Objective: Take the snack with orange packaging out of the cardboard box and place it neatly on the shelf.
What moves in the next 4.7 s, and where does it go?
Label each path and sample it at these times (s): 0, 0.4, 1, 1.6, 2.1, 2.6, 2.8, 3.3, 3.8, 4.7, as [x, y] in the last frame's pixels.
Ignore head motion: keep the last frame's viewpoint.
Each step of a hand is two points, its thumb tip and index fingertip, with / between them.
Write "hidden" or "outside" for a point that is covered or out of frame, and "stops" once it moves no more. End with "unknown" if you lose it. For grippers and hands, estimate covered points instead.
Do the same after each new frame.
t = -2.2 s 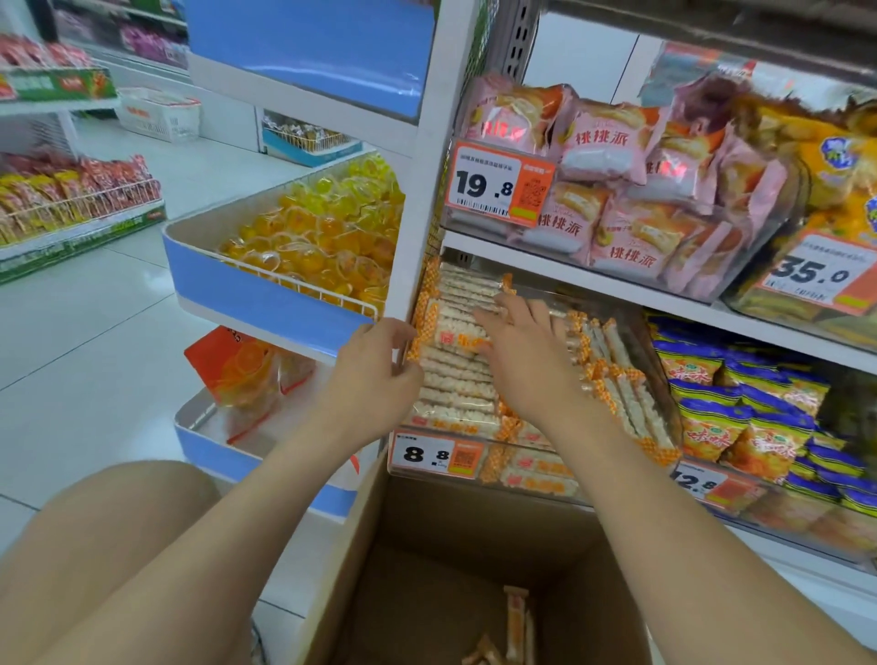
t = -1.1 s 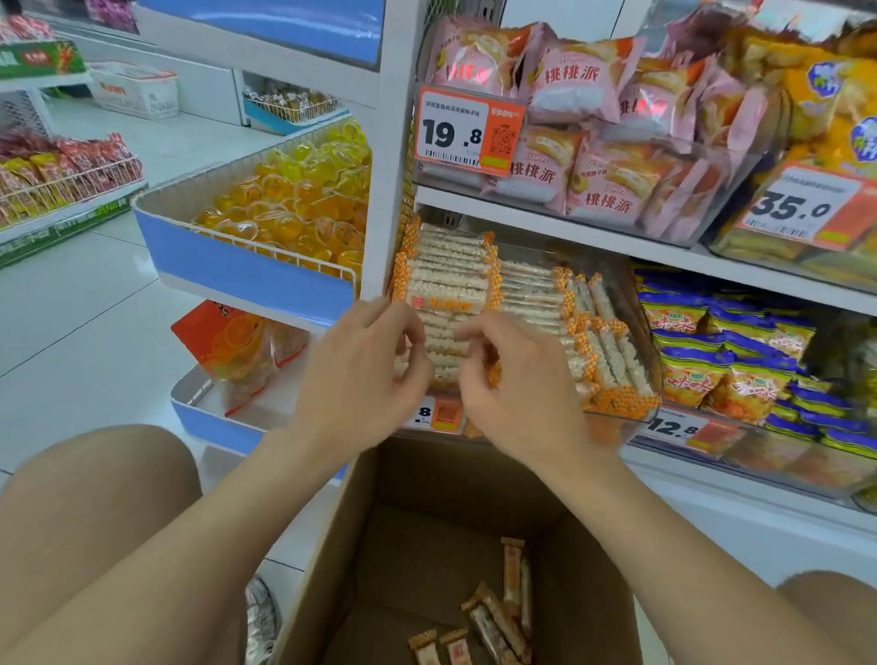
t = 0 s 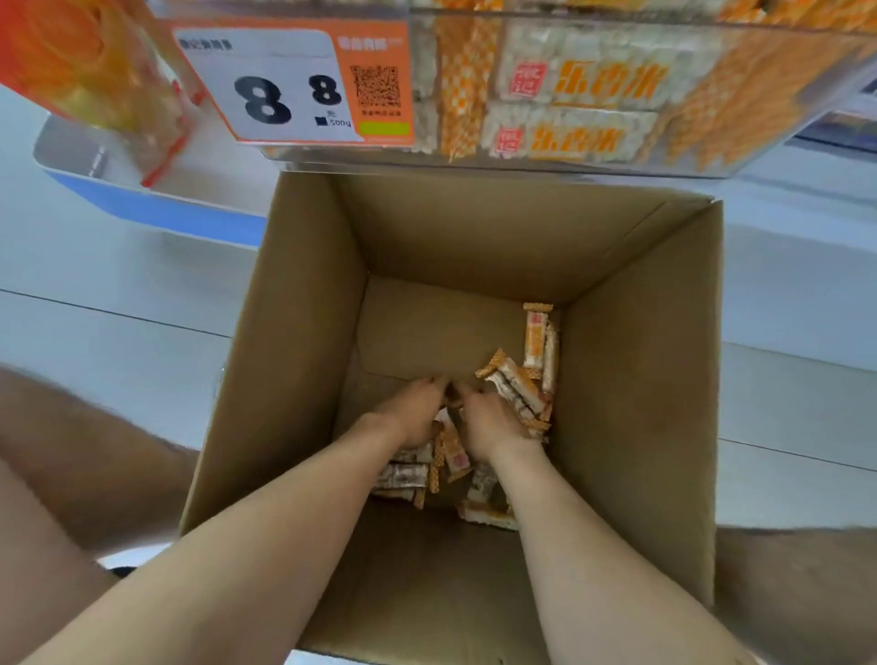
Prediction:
bunch of orange-wrapped rice bars: [454, 446] [457, 424] [417, 387] hidden hidden hidden hidden outside outside outside
left hand: [432, 424]/[443, 387] [436, 408]/[432, 402] [455, 295]/[447, 298] unknown
right hand: [471, 435]/[458, 392] [478, 386]/[476, 369] [442, 347]/[449, 277] unknown

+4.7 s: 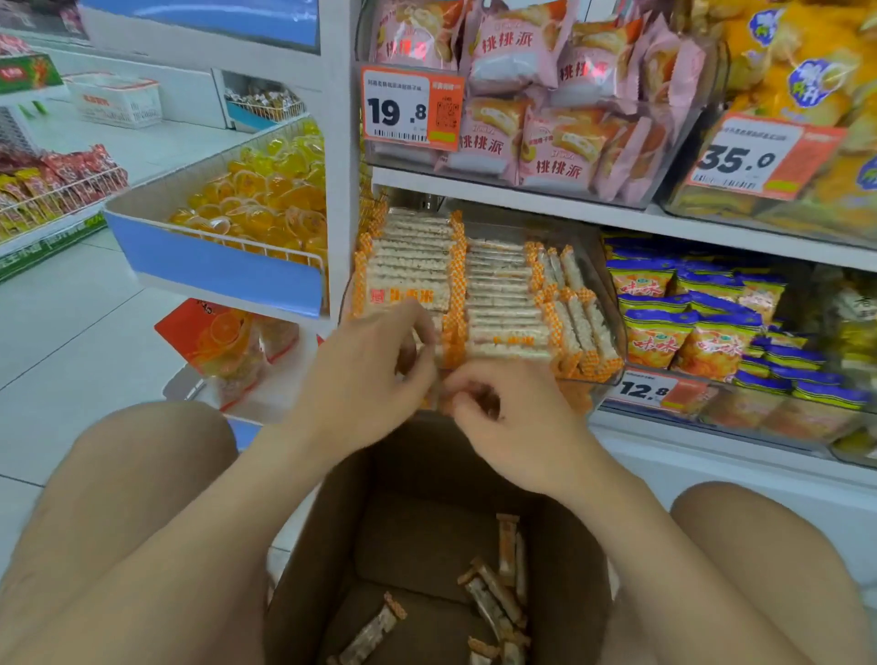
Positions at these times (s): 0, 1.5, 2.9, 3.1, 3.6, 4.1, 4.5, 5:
bunch of orange-wrapped rice bars: hidden outside [471, 475] [468, 450] [510, 328] [483, 333] [492, 354] [476, 369]
left hand: [427, 349]/[428, 345] [379, 612]/[384, 596] [443, 513]/[454, 435] [450, 491]/[455, 404] [482, 374]/[479, 354] [473, 362]/[459, 322] [464, 348]/[450, 322] [454, 359]/[451, 316]
right hand: [457, 391]/[438, 405] outside [478, 509]/[497, 481] [478, 485]/[493, 453] [507, 349]/[540, 314] [481, 357]/[506, 345] [478, 387]/[505, 353] [514, 369]/[502, 371]

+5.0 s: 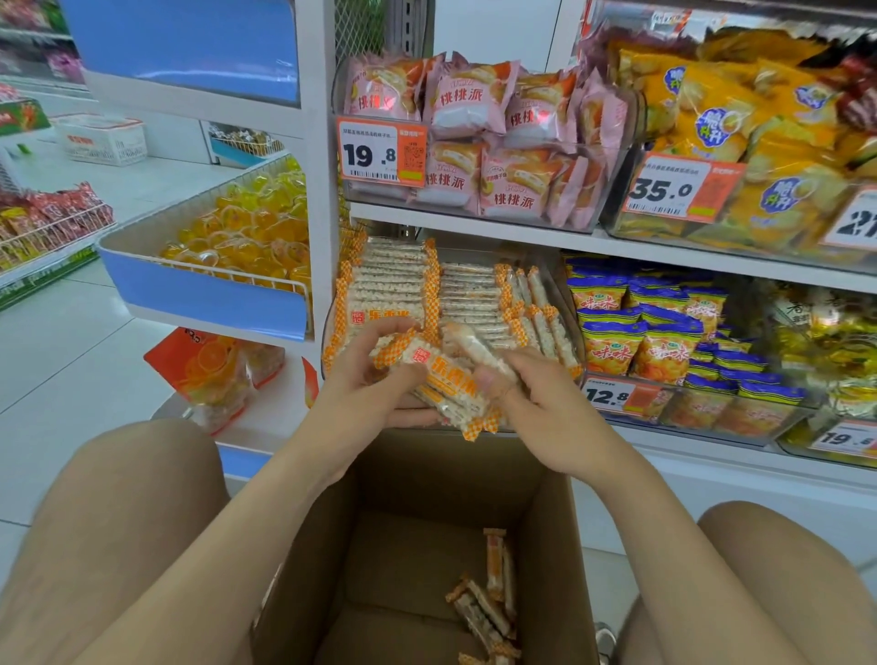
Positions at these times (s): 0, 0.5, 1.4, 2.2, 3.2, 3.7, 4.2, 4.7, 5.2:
bunch of orange-wrapped rice bars: [445, 376] [448, 386] [378, 298] [384, 327] [394, 339] [394, 339] hidden hidden hidden
orange-wrapped rice bar: hidden hidden hidden hidden [455, 305] [473, 361] [463, 367] [469, 362] [455, 363]
left hand: [425, 367]/[421, 330] [425, 379]/[420, 335] [357, 298]/[345, 252] [362, 351]/[356, 297] [363, 359]/[351, 297] [390, 372]/[394, 308] [403, 370]/[407, 310] [409, 361]/[401, 305] [405, 372]/[400, 310]
right hand: [477, 373]/[467, 376] [473, 369]/[458, 386] [381, 330]/[378, 259] [400, 352]/[383, 315] [472, 316]/[458, 286] [495, 360]/[481, 346] [483, 369]/[471, 348] [508, 383]/[468, 333] [472, 378]/[462, 333]

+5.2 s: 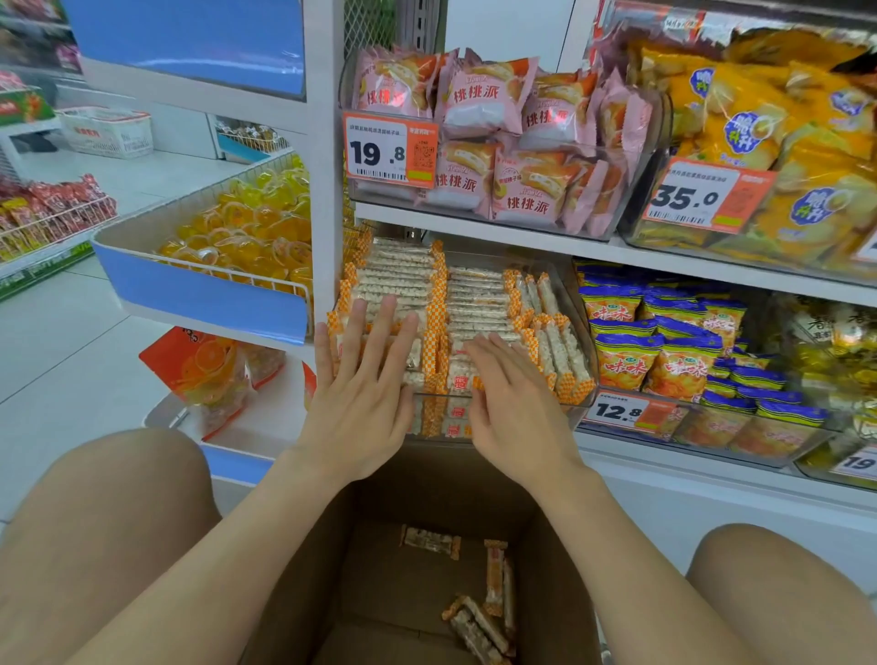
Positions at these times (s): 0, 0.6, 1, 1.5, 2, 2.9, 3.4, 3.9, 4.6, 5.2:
orange-wrapped rice bar: [462, 374] [495, 386] stops
bunch of orange-wrapped rice bars: [476, 628] [476, 628] [476, 628] [476, 628] [476, 628] [476, 628] [476, 628] [476, 628] [475, 610] [513, 653]
left hand: [408, 383]/[405, 317] [349, 362]/[335, 336] [351, 360]/[318, 321] [362, 361]/[340, 322] [378, 380]/[378, 350] [401, 363]/[409, 307] [457, 575]/[460, 565] [456, 640]/[479, 592] [456, 616]/[454, 602] [485, 655]/[472, 636]
right hand: [478, 390]/[470, 343] [410, 367]/[407, 361] [400, 359]/[400, 324] [418, 358]/[400, 335] [464, 384]/[452, 367] [466, 361]/[457, 354] [508, 584]/[504, 585] [507, 592]/[505, 571] [515, 617]/[499, 589] [517, 611]/[518, 601]

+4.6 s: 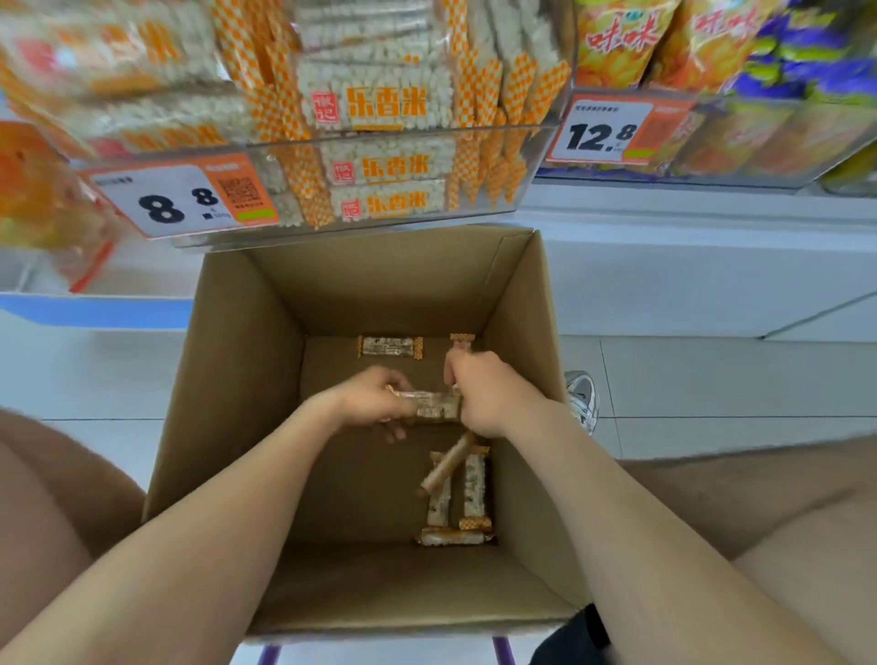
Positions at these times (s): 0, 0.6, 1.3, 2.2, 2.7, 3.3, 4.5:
bunch of orange-wrapped rice bars: [432, 404] [472, 438] [455, 442] [426, 266] [357, 122] outside outside
left hand: [414, 411]/[412, 399] [449, 436]/[435, 422] [450, 444]/[427, 412] [374, 239]/[369, 235] [384, 182]/[369, 14] outside outside
right hand: [473, 405]/[454, 382] [474, 400]/[474, 391] [475, 408]/[456, 385] [474, 230]/[459, 218] [396, 142]/outside outside outside

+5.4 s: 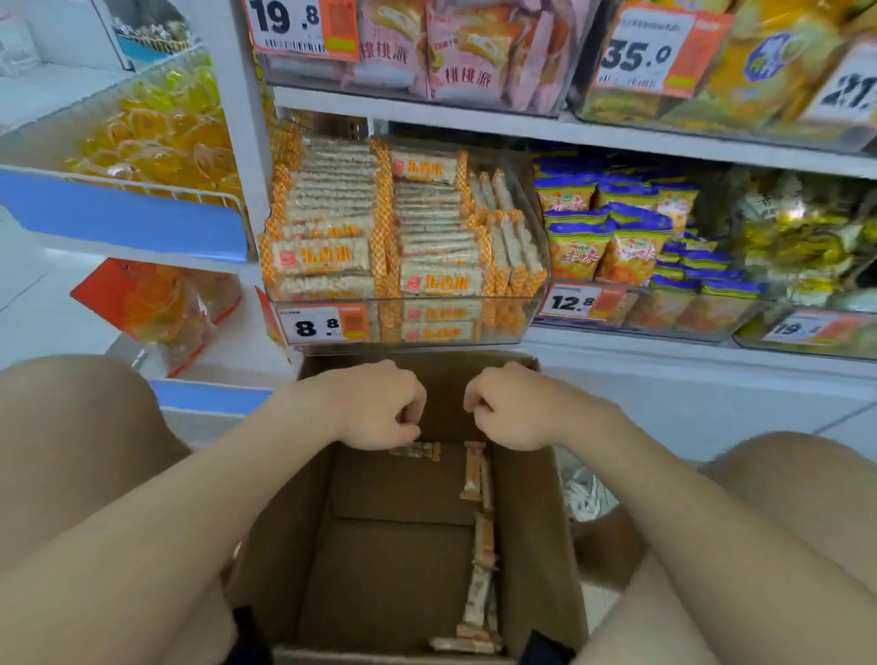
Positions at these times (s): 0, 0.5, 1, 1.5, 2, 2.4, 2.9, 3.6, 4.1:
bunch of orange-wrapped rice bars: [476, 473] [476, 473] [441, 469] [437, 477] [440, 454] [433, 431] [432, 381] [464, 272] [422, 251]
left hand: [420, 423]/[415, 423] [396, 468]/[404, 437] [388, 480]/[407, 441] [378, 493]/[379, 468] [384, 468]/[392, 456] [414, 440]/[409, 419] [433, 401]/[432, 356] [462, 308]/[439, 269] [420, 209]/[410, 217]
right hand: [483, 404]/[476, 415] [442, 494]/[454, 468] [441, 502]/[440, 475] [442, 503]/[464, 457] [444, 463]/[474, 432] [456, 426]/[448, 398] [452, 380]/[449, 332] [517, 226]/[524, 202] [473, 257]/[433, 219]

